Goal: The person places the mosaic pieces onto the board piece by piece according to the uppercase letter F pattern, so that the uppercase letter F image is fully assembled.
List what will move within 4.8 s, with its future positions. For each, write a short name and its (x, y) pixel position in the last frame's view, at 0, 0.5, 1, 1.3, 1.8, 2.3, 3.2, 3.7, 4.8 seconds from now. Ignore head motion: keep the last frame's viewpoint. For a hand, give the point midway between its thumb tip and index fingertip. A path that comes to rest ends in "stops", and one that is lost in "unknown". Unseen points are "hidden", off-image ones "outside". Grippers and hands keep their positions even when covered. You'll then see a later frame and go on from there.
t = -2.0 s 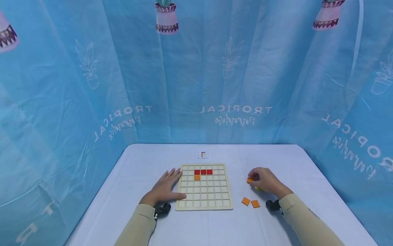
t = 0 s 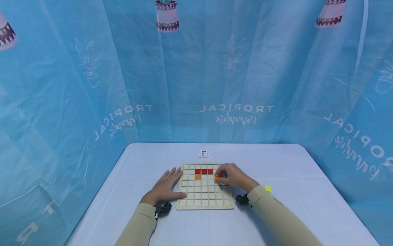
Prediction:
orange square mosaic tile: (217, 178) (210, 180) (202, 182) (198, 183) stops
right hand: (213, 178) (205, 179) (197, 181) (194, 182) (193, 181) (198, 180) (241, 171) (252, 178) (239, 203)

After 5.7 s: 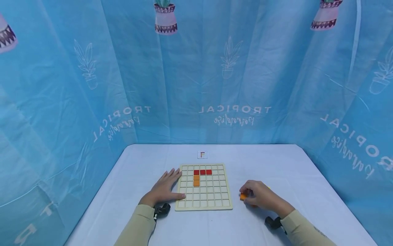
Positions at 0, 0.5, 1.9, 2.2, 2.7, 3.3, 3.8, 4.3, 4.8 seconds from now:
orange square mosaic tile: (243, 197) (241, 188) (224, 179) (218, 180) (208, 184) (198, 189) stops
right hand: (236, 196) (235, 187) (218, 179) (212, 180) (203, 183) (193, 189) (191, 189) (192, 188) (205, 183)

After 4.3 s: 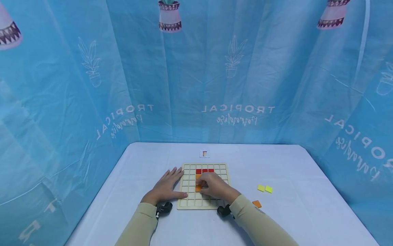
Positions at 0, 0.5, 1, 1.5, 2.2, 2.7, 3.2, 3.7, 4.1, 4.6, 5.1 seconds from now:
orange square mosaic tile: (257, 204) (257, 204) (257, 204) (257, 204) (257, 204) (256, 203) (254, 201) (251, 195) (246, 190) (241, 187) (231, 186)
right hand: (194, 187) (207, 182) (223, 179) (238, 185) (250, 203) (251, 203) (249, 200) (245, 194) (241, 190) (236, 187) (226, 185)

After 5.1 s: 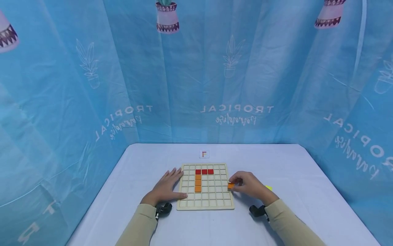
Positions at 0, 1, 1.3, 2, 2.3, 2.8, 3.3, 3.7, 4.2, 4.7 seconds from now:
orange square mosaic tile: (231, 186) (213, 188) (206, 191) (198, 196) stops
right hand: (226, 185) (208, 187) (201, 191) (193, 195) (192, 195) (198, 193) (224, 181) (248, 181) (255, 187) (253, 187)

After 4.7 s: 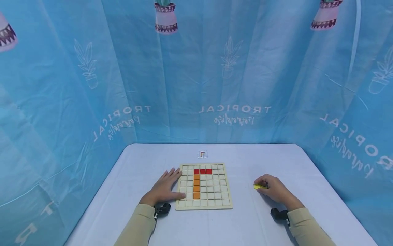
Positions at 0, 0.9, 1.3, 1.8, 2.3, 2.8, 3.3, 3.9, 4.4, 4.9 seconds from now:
yellow square mosaic tile: (257, 187) (245, 180) (231, 180) (215, 182) (204, 182) stops
right hand: (251, 187) (240, 180) (226, 180) (210, 181) (200, 181) (198, 183) (212, 180) (252, 179) (258, 188) (257, 187)

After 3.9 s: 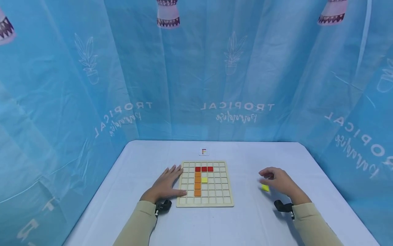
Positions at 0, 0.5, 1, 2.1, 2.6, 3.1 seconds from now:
yellow square mosaic tile: (265, 187) (266, 188) (265, 186) (236, 180) (220, 181) (211, 181)
right hand: (254, 178) (260, 187) (259, 186) (230, 180) (214, 181) (206, 180)

